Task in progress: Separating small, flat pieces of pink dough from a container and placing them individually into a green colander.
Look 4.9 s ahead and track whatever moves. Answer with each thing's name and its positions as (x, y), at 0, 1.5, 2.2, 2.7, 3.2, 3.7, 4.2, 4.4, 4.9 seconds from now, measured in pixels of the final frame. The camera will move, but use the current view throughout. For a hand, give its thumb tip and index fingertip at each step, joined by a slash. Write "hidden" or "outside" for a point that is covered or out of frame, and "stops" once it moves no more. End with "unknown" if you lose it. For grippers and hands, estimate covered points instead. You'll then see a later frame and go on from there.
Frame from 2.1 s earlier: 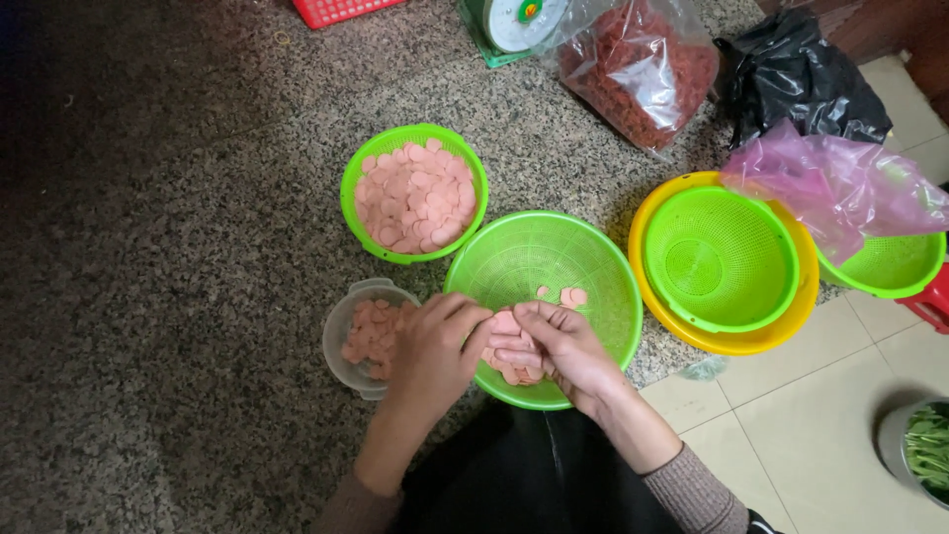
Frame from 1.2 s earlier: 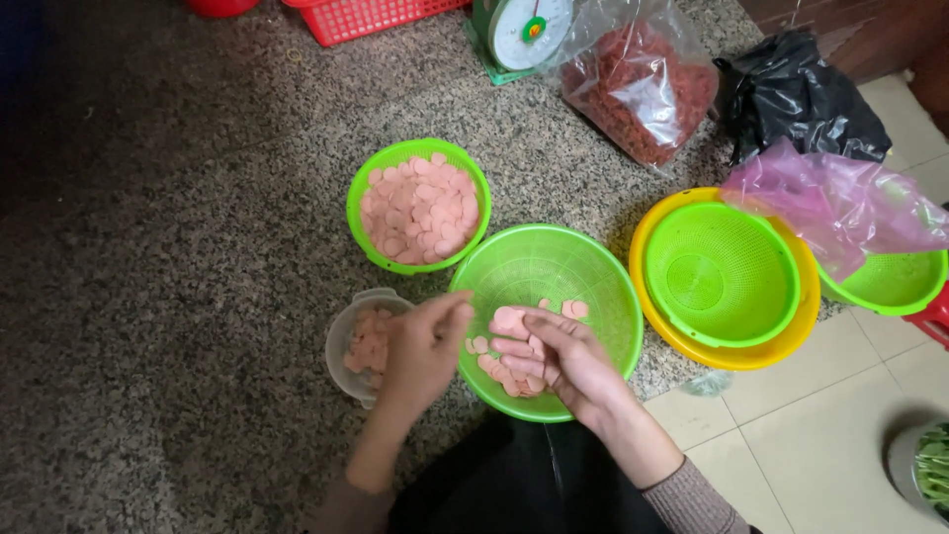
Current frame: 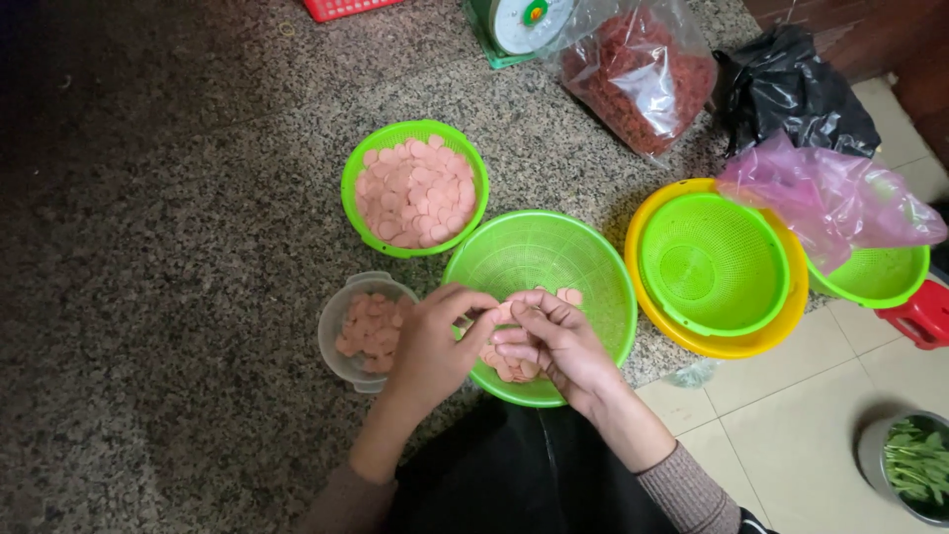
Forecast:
handful of pink dough pieces: (509, 311) (495, 326) (487, 329) (538, 316) (507, 305) (533, 325) (512, 310) (502, 310) (517, 313)
left hand: (498, 312)/(500, 305) (452, 319)/(460, 315) (472, 331)/(473, 320) (447, 278)/(455, 272) (456, 278)/(458, 260) (480, 315)/(476, 310) (426, 262)/(429, 241) (481, 304)/(483, 286) (474, 309)/(471, 310)
right hand: (516, 306)/(505, 304) (494, 324)/(483, 319) (493, 328)/(484, 325) (544, 312)/(526, 283) (524, 298)/(509, 301) (543, 304)/(515, 293) (515, 307)/(508, 304) (517, 303)/(499, 303) (515, 319)/(510, 302)

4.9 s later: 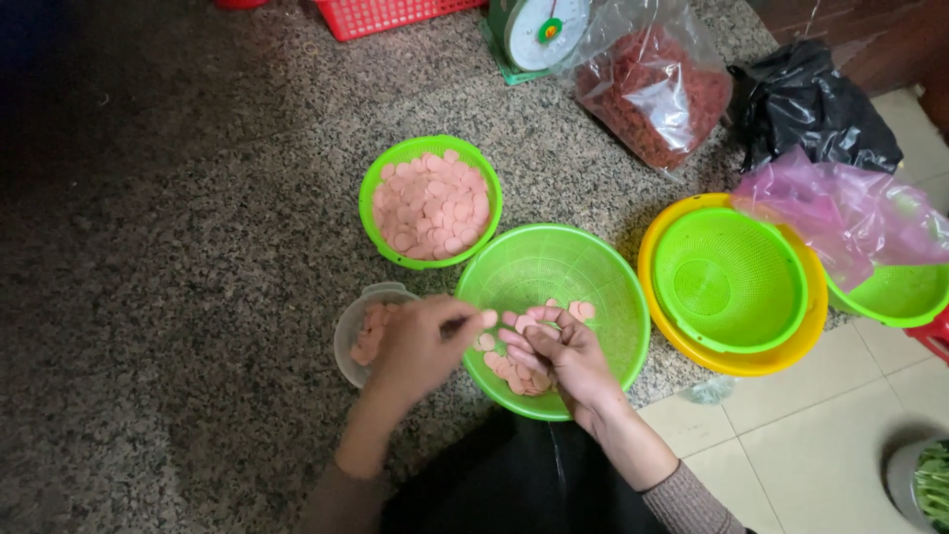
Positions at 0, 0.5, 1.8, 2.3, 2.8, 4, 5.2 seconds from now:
handful of pink dough pieces: (519, 377) (519, 377) (519, 377) (509, 362) (554, 332) (541, 327) (509, 333)
left hand: (487, 320)/(484, 321) (492, 320)/(494, 304) (475, 327)/(469, 317) (484, 329)/(483, 320) (511, 329)/(510, 312) (514, 329)/(522, 308) (497, 324)/(498, 295)
right hand: (528, 330)/(523, 314) (518, 327)/(515, 319) (552, 343)/(558, 329) (487, 394)/(490, 370) (554, 310)/(539, 319) (541, 310)/(531, 303) (507, 335)/(493, 318)

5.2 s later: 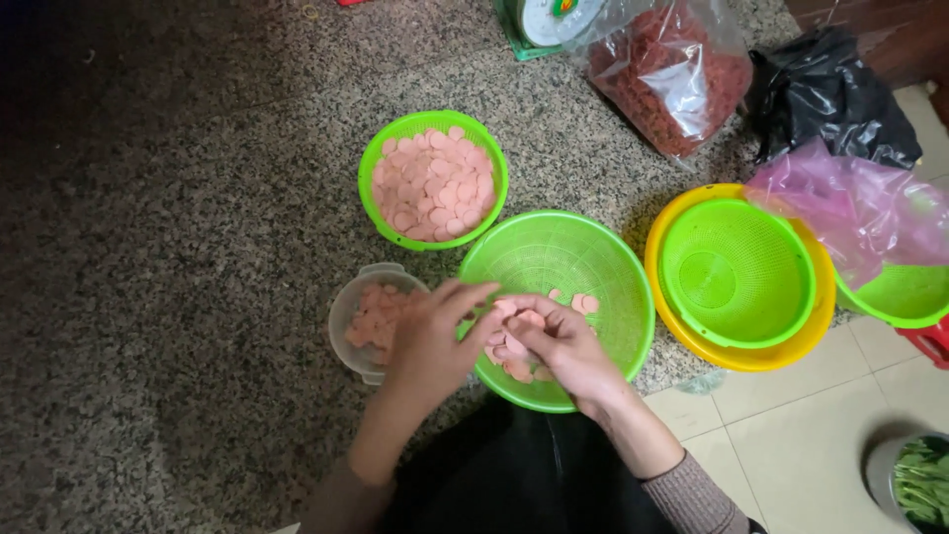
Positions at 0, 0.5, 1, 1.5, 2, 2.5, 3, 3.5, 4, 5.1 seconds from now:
left hand: (498, 313)/(501, 282) (502, 316)/(505, 310) (486, 310)/(491, 310) (451, 254)/(460, 246) (489, 312)/(489, 305) (490, 312)/(489, 309) (415, 247)/(416, 234) (518, 323)/(517, 315) (509, 310)/(504, 274) (397, 296)/(392, 270)
right hand: (508, 324)/(495, 306) (519, 313)/(506, 316) (542, 300)/(526, 307) (538, 303)/(520, 302) (527, 313)/(509, 303) (535, 318)/(517, 296) (535, 318)/(522, 292) (539, 306)/(518, 295) (522, 309)/(509, 307) (524, 307)/(508, 309)

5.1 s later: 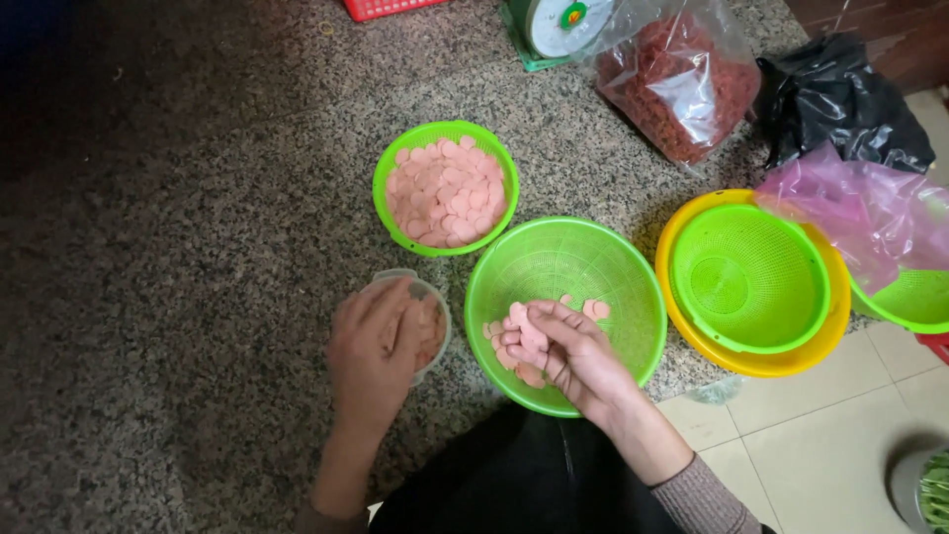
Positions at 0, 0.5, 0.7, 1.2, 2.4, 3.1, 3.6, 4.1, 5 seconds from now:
handful of pink dough pieces: (525, 329) (528, 340) (531, 343) (535, 343) (525, 354) (573, 315) (562, 312) (578, 300) (558, 313)
flat pink dough piece: hidden hidden hidden hidden hidden hidden hidden (568, 302) (515, 307)
left hand: (412, 302)/(407, 277) (516, 318)/(515, 312) (518, 322)/(533, 316) (519, 333)/(522, 330) (479, 324)/(485, 322) unknown
right hand: (536, 314)/(520, 316) (537, 321)/(522, 318) (536, 317)/(518, 327) (529, 321)/(522, 323) (518, 322)/(501, 328) (583, 288)/(563, 288) (571, 301)/(557, 282) (590, 290)/(575, 263) (553, 311)/(541, 289)

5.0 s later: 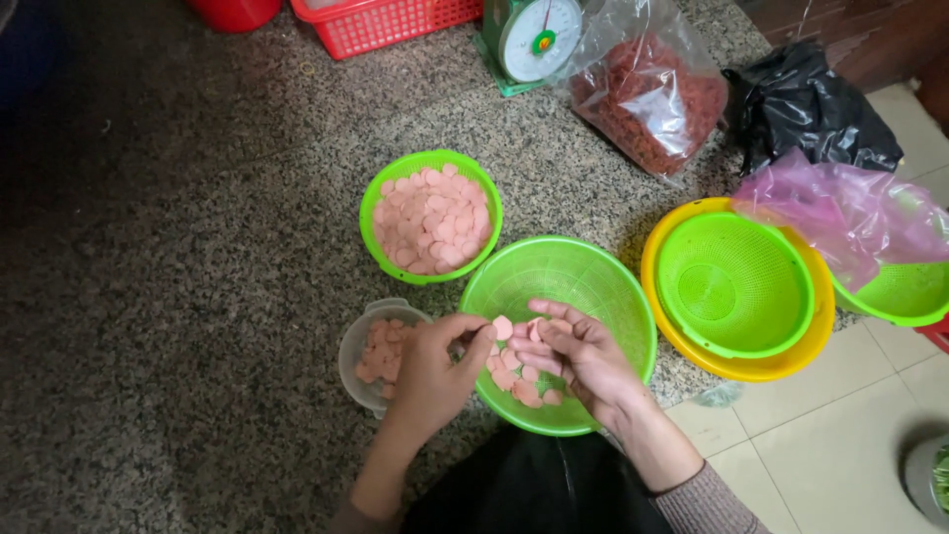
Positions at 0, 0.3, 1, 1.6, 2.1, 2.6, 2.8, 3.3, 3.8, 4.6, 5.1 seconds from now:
handful of pink dough pieces: (546, 329) (536, 331) (520, 337) (524, 329) (512, 341) (524, 326) (522, 325) (536, 347) (534, 333) (529, 343) (532, 330)
flat pink dough piece: (501, 328) (470, 274) hidden hidden hidden hidden hidden hidden hidden hidden hidden
left hand: (493, 331)/(495, 336) (455, 295)/(463, 287) (508, 338)/(507, 323) (428, 261)/(434, 239) (499, 338)/(504, 326) (483, 301)/(489, 301) (443, 248)/(427, 222) (506, 332)/(503, 322) (442, 265)/(430, 239) (509, 348)/(521, 336) (498, 332)/(501, 326)
right hand: (541, 328)/(528, 306) (539, 323)/(527, 319) (525, 327)/(516, 320) (533, 326)/(524, 318) (517, 335)/(509, 328) (535, 323)/(520, 320) (536, 320)/(518, 316) (546, 317)/(514, 316) (543, 322)/(517, 305) (535, 325)/(517, 313) (541, 318)/(523, 306)

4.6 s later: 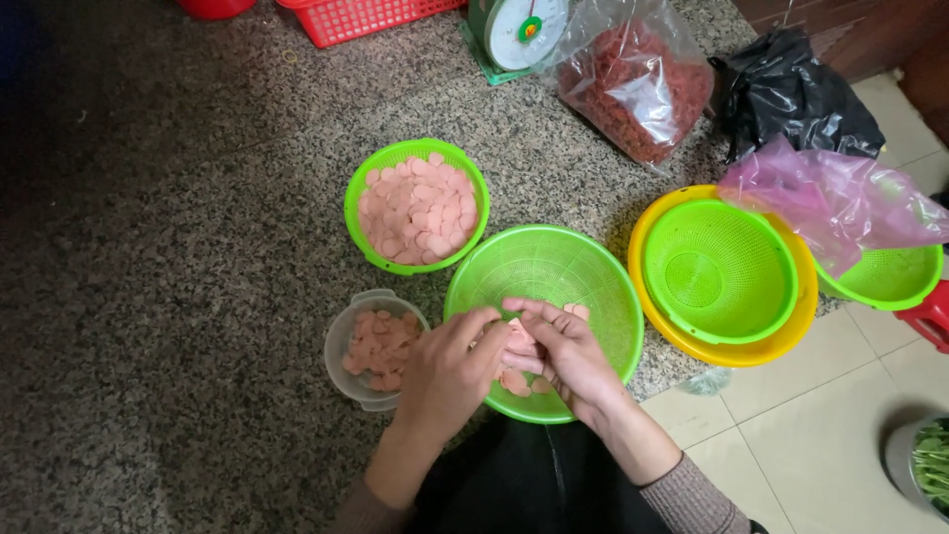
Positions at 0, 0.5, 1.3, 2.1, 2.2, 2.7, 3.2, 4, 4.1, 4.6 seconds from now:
left hand: (498, 340)/(510, 328) (485, 324)/(489, 319) (511, 336)/(514, 327) (398, 270)/(404, 259) (450, 300)/(456, 281) (494, 329)/(491, 325) (502, 333)/(497, 327) (488, 331)/(490, 327) (488, 328)/(488, 329) (395, 250)/(394, 231)
right hand: (524, 317)/(505, 305) (529, 310)/(512, 299) (521, 325)/(506, 301) (515, 327)/(504, 310) (509, 325)/(501, 316) (515, 321)/(499, 321) (522, 321)/(506, 309) (510, 331)/(499, 329) (512, 329)/(499, 328) (531, 317)/(513, 318)

